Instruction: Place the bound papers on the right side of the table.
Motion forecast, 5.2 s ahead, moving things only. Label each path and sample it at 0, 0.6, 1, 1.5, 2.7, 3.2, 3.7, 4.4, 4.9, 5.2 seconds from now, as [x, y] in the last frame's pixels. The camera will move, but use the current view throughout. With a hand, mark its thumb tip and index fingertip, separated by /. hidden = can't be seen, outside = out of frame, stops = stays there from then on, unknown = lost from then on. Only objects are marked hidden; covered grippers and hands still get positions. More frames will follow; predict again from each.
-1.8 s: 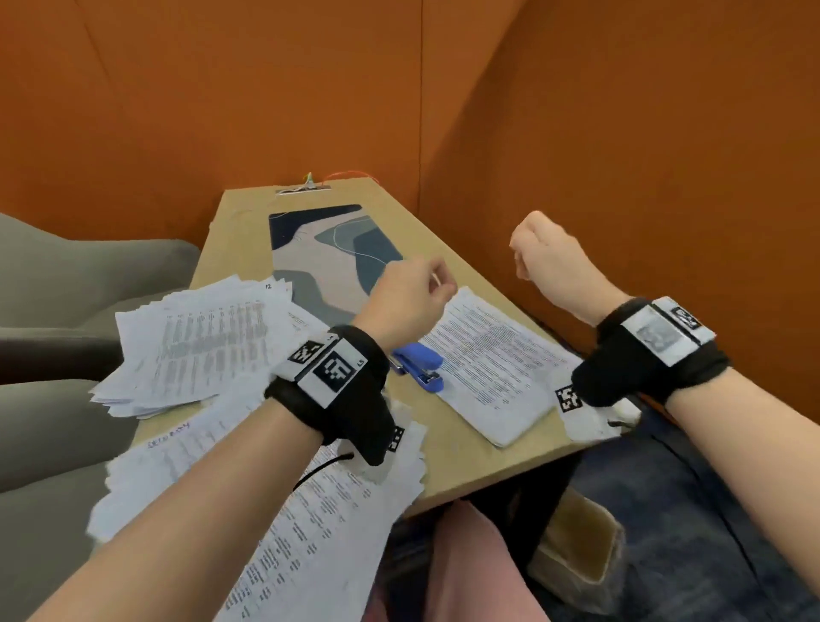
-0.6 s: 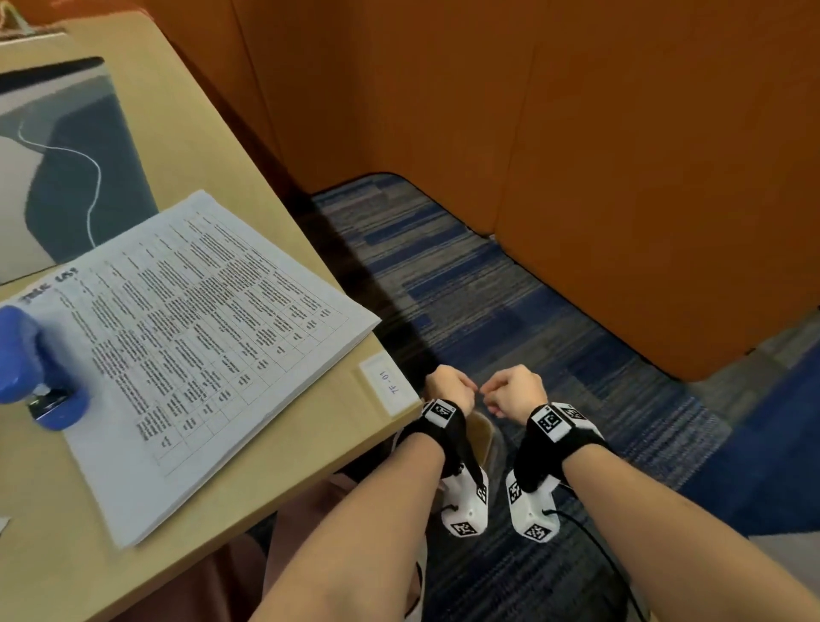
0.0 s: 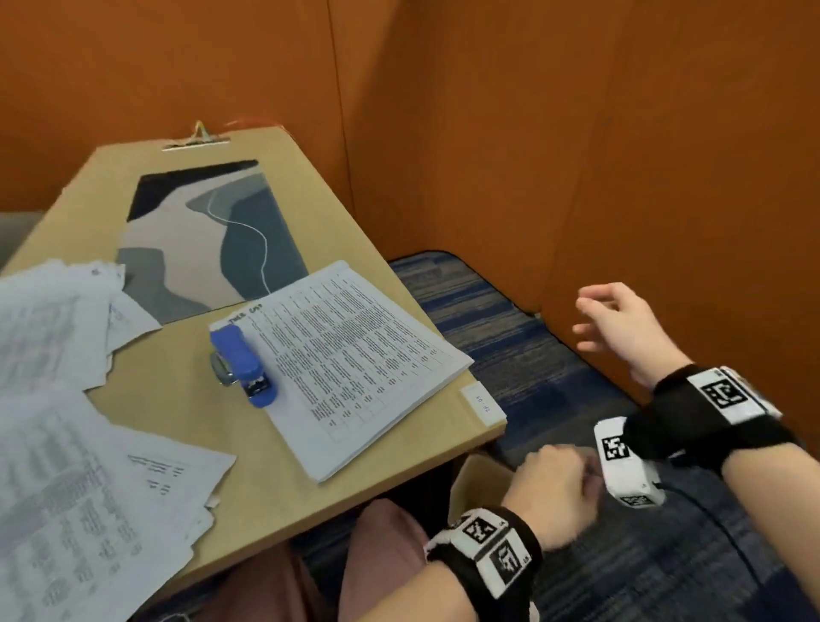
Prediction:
paper stack headed "Security": [83, 507] [83, 507] [97, 525] [91, 518] outside outside outside outside outside outside
left hand: [592, 481]/[599, 475] outside outside outside outside outside outside outside outside outside
right hand: [581, 300]/[576, 294] [126, 381]/[138, 385] [73, 423]/[104, 419] [64, 449]/[73, 431] outside outside outside outside outside outside

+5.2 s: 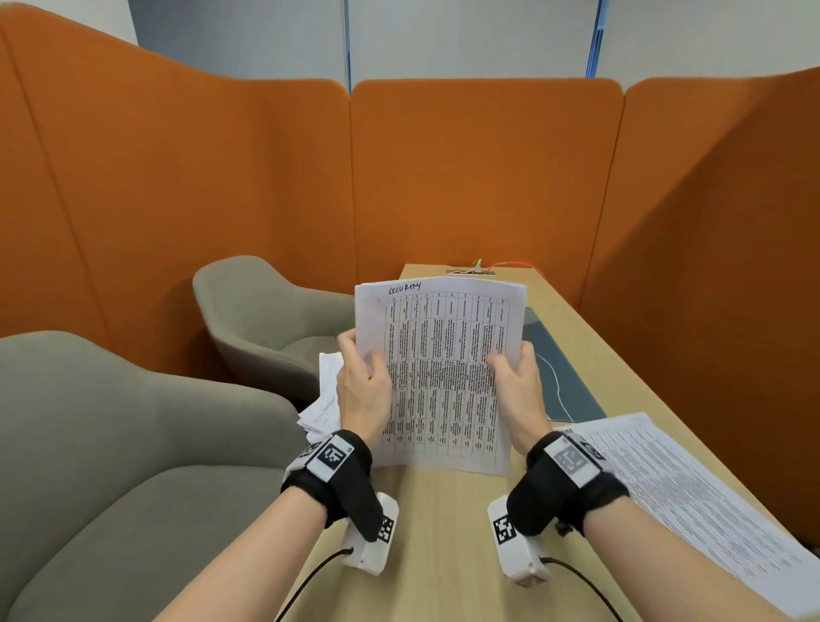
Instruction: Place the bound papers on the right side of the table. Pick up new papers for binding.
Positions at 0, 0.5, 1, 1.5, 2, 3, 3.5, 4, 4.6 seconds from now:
blue stapler: [583, 480] [583, 480] [583, 480] [574, 507] [557, 416] [461, 333] [456, 327] [458, 320] [642, 457]
paper stack headed "Security": [439, 375] [436, 374] [467, 485] [454, 499] [446, 489] [463, 492] [463, 500] [475, 497] [551, 460]
left hand: [372, 347]/[369, 337] [373, 362]/[376, 362] [391, 410]/[391, 397] [377, 424]/[363, 416] [379, 409]/[374, 402] [427, 380]/[424, 377] [438, 380]/[437, 363] [435, 380]/[439, 377] [457, 385]/[458, 389]
right hand: [493, 352]/[494, 338] [486, 383]/[480, 364] [518, 458]/[509, 453] [548, 430]/[557, 414] [562, 407]/[567, 417] [448, 315]/[472, 321] [455, 286]/[461, 329] [458, 281]/[459, 319] [601, 413]/[596, 448]

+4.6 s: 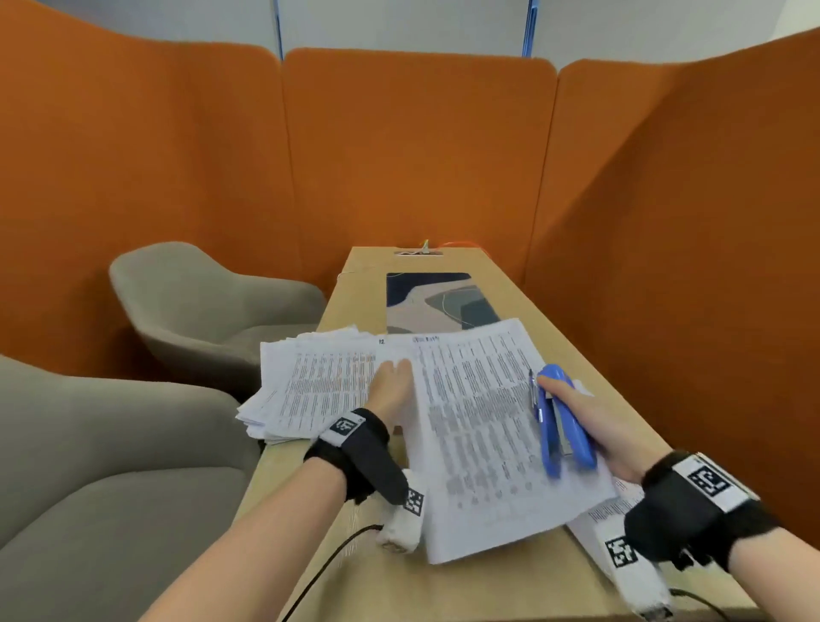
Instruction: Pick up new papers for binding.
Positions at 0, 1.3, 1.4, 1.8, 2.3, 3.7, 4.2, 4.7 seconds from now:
blue stapler: [561, 418] [525, 390] [516, 392] [502, 387] [450, 439] [401, 464] [390, 461] [389, 459]
paper stack headed "Security": [487, 430] [553, 452] stops
paper stack marked "12": [331, 385] [372, 435] [382, 469] [400, 478] [396, 512] [414, 534] stops
left hand: [401, 364]/[404, 369] [379, 360]/[373, 358] [401, 396]/[392, 402] [392, 500]/[377, 475] [362, 426]/[359, 402] [375, 504]/[350, 436] stops
right hand: [536, 381]/[531, 415] [510, 352]/[500, 376] [503, 353]/[494, 375] [487, 349]/[482, 374] [432, 400]/[429, 422] [387, 454]/[405, 458] [375, 446]/[389, 437] [372, 453]/[395, 434]

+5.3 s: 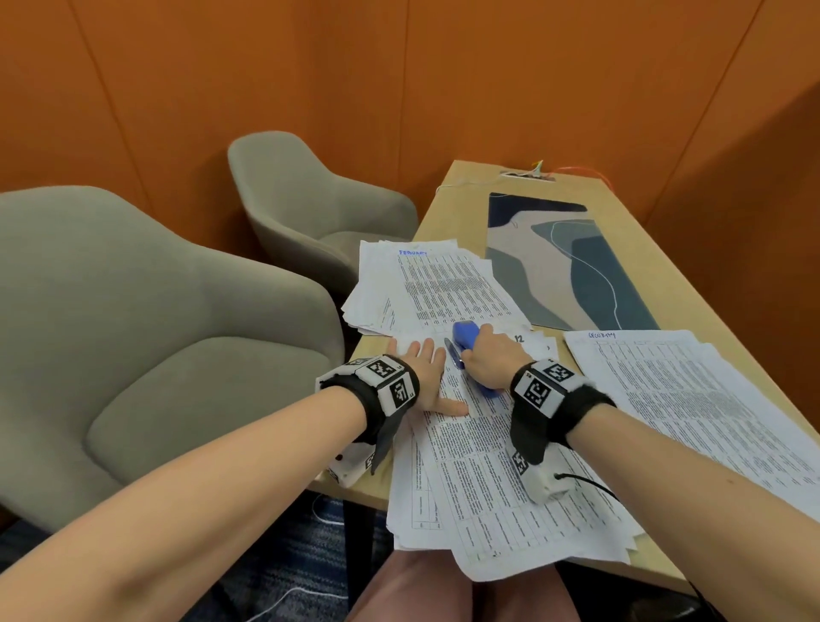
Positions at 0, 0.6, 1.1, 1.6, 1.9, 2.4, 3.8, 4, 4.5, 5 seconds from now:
blue stapler: [471, 355] [565, 371] [560, 373] [541, 390] [539, 383] [536, 382] [524, 358] [565, 339] [559, 301] [557, 340]
paper stack marked "12": [493, 446] [499, 441] [504, 443] [512, 457] stops
left hand: [466, 408]/[438, 344] [500, 416]/[471, 360] [519, 397]/[503, 341] [502, 408]/[488, 347] [503, 407]/[489, 347] [505, 406]/[488, 345] [506, 405]/[484, 341] [509, 376]/[494, 345] [547, 316]/[535, 296] [518, 307]/[519, 303]
right hand: [464, 348]/[482, 340] [562, 360]/[564, 373] [558, 361]/[557, 372] [543, 385]/[549, 373] [549, 386]/[542, 378] [544, 388]/[536, 380] [524, 354]/[524, 355] [563, 337]/[569, 339] [561, 314]/[576, 300] [565, 354]/[575, 332]

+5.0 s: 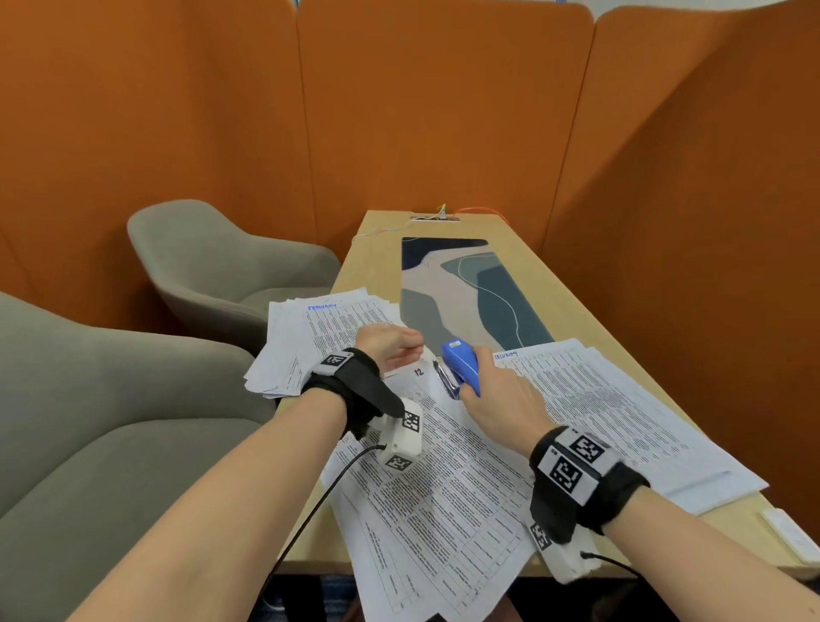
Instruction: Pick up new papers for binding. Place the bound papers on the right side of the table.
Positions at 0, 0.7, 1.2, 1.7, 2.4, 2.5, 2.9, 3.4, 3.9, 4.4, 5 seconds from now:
blue stapler: [459, 368] [496, 411] [496, 411] [496, 411] [496, 411] [496, 411] [496, 411] [487, 393] [481, 389] [465, 378] [465, 378]
paper stack marked "12": [433, 485] [433, 485] [433, 485] [433, 485] [433, 485] [433, 485] [433, 485] [428, 471] [406, 413] [401, 316] [378, 302]
left hand: [422, 344]/[423, 340] [492, 309]/[493, 312] outside [782, 615]/outside outside outside [472, 372]/[471, 358] [392, 423]/[372, 378] [367, 313]/[373, 299] [346, 291]/[331, 279] [338, 259]/[308, 241]
right hand: [466, 380]/[473, 359] [534, 365]/[555, 340] outside outside outside outside [545, 395]/[540, 385] [496, 390]/[494, 368] [449, 351]/[450, 334] [456, 299]/[447, 282] [436, 258]/[443, 251]

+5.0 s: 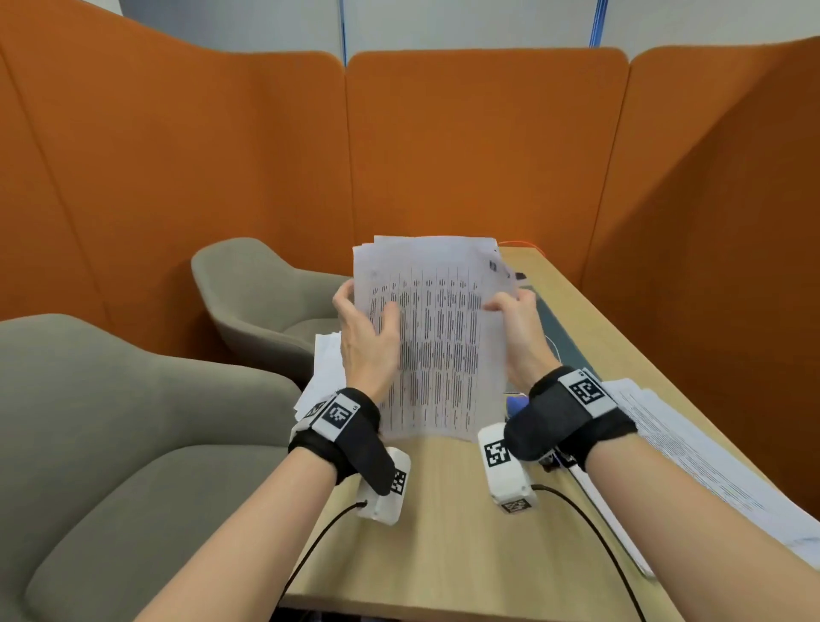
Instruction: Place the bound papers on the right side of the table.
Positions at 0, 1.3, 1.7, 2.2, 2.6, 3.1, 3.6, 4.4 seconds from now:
paper stack marked "12": [432, 344] [427, 353] [423, 355] [412, 356] [409, 354] [414, 355] stops
left hand: [391, 300]/[363, 283] [366, 278]/[365, 246] [353, 277]/[357, 269] [346, 306]/[326, 301] [339, 296]/[339, 305] [344, 323]/[350, 328] [344, 293]/[313, 251] [341, 276]/[318, 298]
right hand: [484, 300]/[489, 292] [499, 262]/[493, 235] [496, 262]/[487, 263] [489, 272]/[484, 274] [476, 291]/[464, 280] [472, 312]/[475, 307] stops

